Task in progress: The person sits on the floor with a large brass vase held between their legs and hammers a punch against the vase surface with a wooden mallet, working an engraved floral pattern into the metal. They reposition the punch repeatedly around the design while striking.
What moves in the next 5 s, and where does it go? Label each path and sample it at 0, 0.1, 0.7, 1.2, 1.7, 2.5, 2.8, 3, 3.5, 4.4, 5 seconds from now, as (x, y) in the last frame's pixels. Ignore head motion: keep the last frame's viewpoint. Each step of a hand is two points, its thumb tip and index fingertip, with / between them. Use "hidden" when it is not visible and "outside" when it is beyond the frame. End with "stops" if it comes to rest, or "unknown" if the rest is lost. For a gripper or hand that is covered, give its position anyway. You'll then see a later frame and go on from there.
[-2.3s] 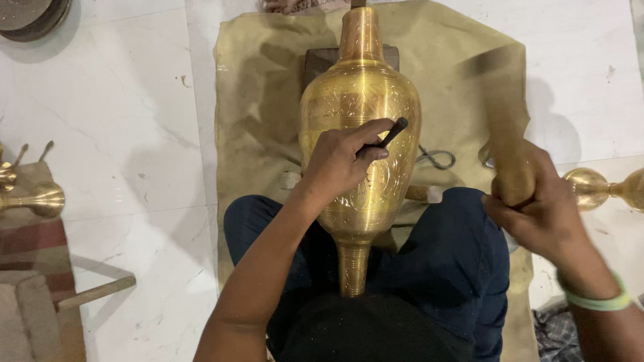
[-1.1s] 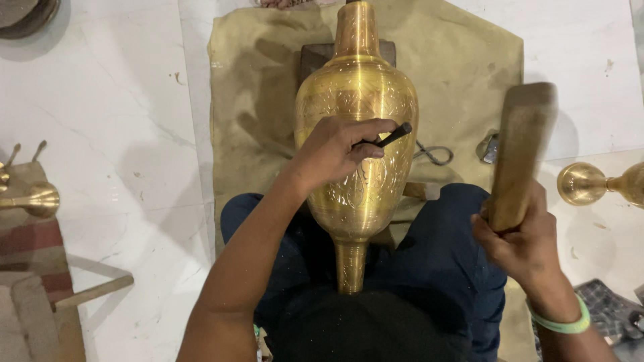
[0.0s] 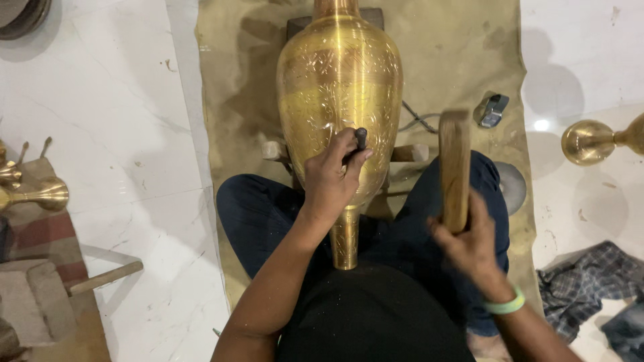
wooden mallet stick: (454, 173) (460, 146) (432, 141) (441, 142) (435, 123) (416, 129) (455, 102) (433, 103) (454, 97) (420, 142) (423, 132)
dark metal punch: (357, 142) (359, 142) (358, 143) (361, 143) (365, 142) stops
left hand: (372, 150)/(357, 129) (370, 150)/(358, 131) (372, 151)/(357, 131) (371, 150)/(361, 130) (373, 152)/(365, 129) (375, 154)/(368, 129) stops
right hand: (432, 222)/(457, 185) (450, 201)/(478, 162) (489, 186)/(491, 126) (497, 202)/(481, 141) (470, 183)/(480, 115) (459, 181)/(461, 121) (452, 171)/(470, 114) (454, 169)/(468, 105) (457, 177)/(463, 122) (468, 186)/(473, 130) (464, 182)/(467, 127)

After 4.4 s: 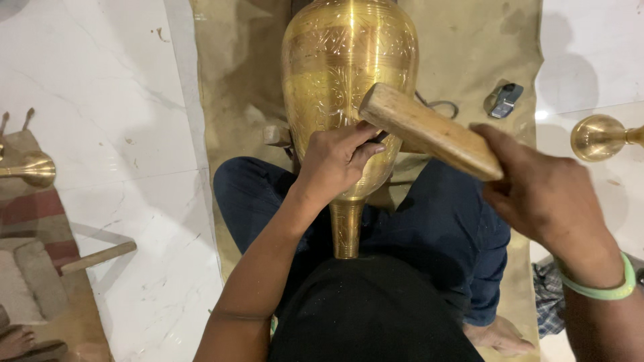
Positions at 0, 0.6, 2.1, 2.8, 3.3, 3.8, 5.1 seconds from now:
wooden mallet stick: (433, 133) (437, 123) (460, 109) (418, 127) (447, 101) (435, 118) (527, 94)
right hand: (479, 182)/(491, 123) (476, 178)/(485, 120) (466, 176)/(485, 112) (467, 180)/(473, 122) (456, 169)/(478, 108) (460, 178)/(464, 119) (455, 175)/(469, 148)

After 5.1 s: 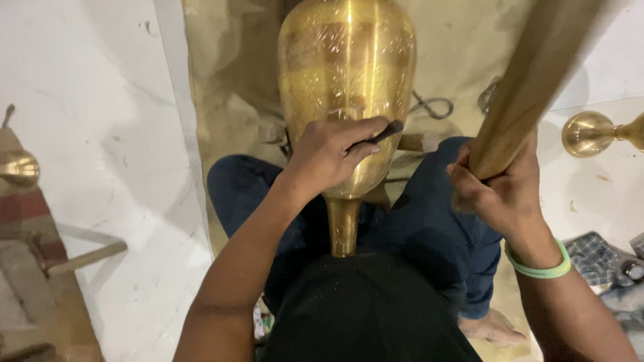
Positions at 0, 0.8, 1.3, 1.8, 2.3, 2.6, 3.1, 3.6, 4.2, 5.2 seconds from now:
wooden mallet stick: (525, 90) (465, 124) (406, 102) (423, 87) (407, 115) (417, 121) (514, 163) (519, 170) (549, 165) (493, 175)
dark metal punch: (382, 134) (364, 125) (363, 127) (368, 124) (365, 129) (367, 131) (325, 103) (383, 126) (385, 126) (389, 127)
left hand: (379, 148)/(386, 121) (370, 138)/(364, 113) (372, 137)/(362, 118) (372, 138)/(364, 113) (373, 137)/(366, 117) (374, 140)/(366, 118) (343, 123)/(328, 93) (380, 144)/(392, 111) (379, 141)/(393, 109) (377, 140)/(397, 116)
right hand: (453, 172)/(467, 144) (447, 191)/(474, 151) (485, 137)/(481, 95) (466, 154)/(476, 95) (491, 171)/(477, 114) (477, 177)/(466, 126) (444, 204)/(471, 182) (455, 201)/(493, 172) (455, 203)/(494, 164) (449, 229)/(480, 181)

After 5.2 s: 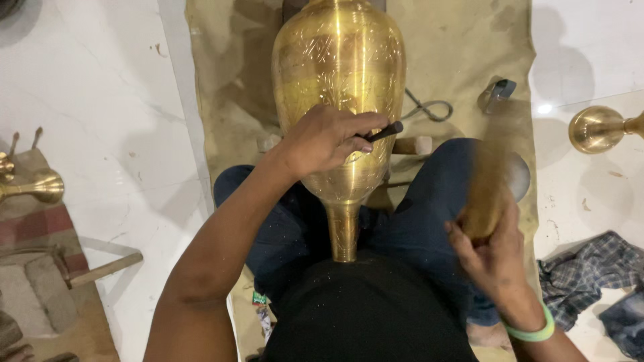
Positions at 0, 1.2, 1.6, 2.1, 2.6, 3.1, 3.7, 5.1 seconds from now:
wooden mallet stick: (490, 176) (392, 96) (442, 64) (390, 103) (406, 79) (389, 95) (470, 55) (513, 56)
dark metal punch: (381, 134) (356, 121) (359, 117) (360, 125) (365, 118) (366, 122) (366, 123) (367, 128)
left hand: (371, 147)/(388, 123) (367, 131)/(355, 106) (369, 129)/(357, 102) (370, 133)/(363, 108) (371, 132)/(364, 104) (371, 135)/(366, 106) (370, 135)/(366, 108) (370, 142)/(368, 117)
right hand: (449, 233)/(478, 183) (469, 137)/(461, 77) (460, 141)/(457, 78) (465, 152)/(459, 84) (468, 152)/(449, 95) (455, 147)/(446, 84) (458, 136)/(475, 102) (465, 158)/(482, 94)

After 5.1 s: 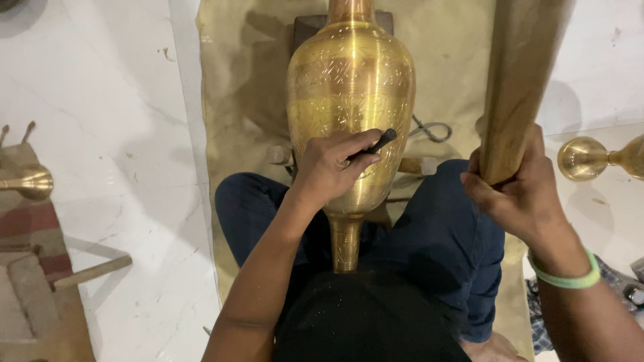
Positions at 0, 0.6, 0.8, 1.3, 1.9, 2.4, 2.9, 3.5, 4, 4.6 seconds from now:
wooden mallet stick: (518, 88) (478, 116) (445, 81) (427, 57) (475, 64) (476, 155) (429, 58) (341, 48) (354, 69) (359, 76)
dark metal punch: (376, 145) (237, 97) (262, 75) (265, 67) (269, 55) (331, 103) (336, 102) (335, 102) (340, 105) (343, 107)
left hand: (378, 158)/(378, 134) (265, 98)/(257, 86) (279, 59)/(280, 58) (297, 4)/(322, 9) (280, 42)/(286, 28) (345, 114)/(336, 91) (350, 120)/(341, 94) (350, 116)/(335, 89) (353, 115)/(337, 87) (353, 119)/(339, 86)
right hand: (469, 180)/(487, 121) (441, 145)/(456, 124) (413, 89)/(413, 73) (406, 49)/(390, 40) (443, 88)/(456, 73) (440, 202)/(459, 193) (446, 129)/(467, 92) (434, 90)/(405, 39) (457, 88)/(428, 60) (453, 102)/(429, 65)

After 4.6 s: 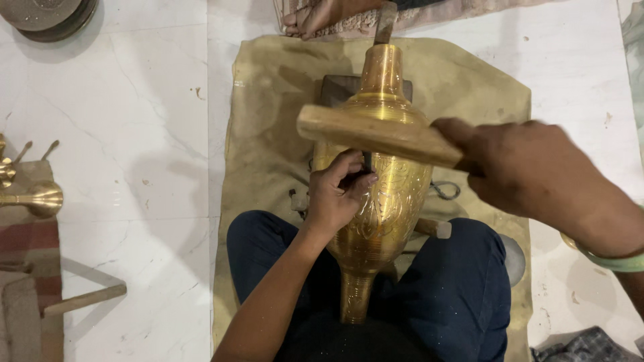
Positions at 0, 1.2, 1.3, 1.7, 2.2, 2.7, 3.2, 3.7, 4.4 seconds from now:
wooden mallet stick: (384, 138) (417, 117) (413, 146) (433, 151) (455, 136) (457, 150) (467, 148) (524, 145) (448, 186)
left hand: (375, 175)/(366, 146) (372, 181)/(369, 154) (373, 180)/(369, 154) (374, 182)/(371, 156) (375, 178)/(373, 150) (374, 179)/(374, 151) (372, 180)/(374, 152) stops
right hand: (472, 172)/(450, 136) (466, 203)/(459, 138) (500, 201)/(481, 154) (510, 214)/(497, 160) (496, 208)/(503, 146) (502, 220)/(508, 164) (492, 231)/(516, 171) (485, 227)/(518, 183) (491, 254)/(490, 199)

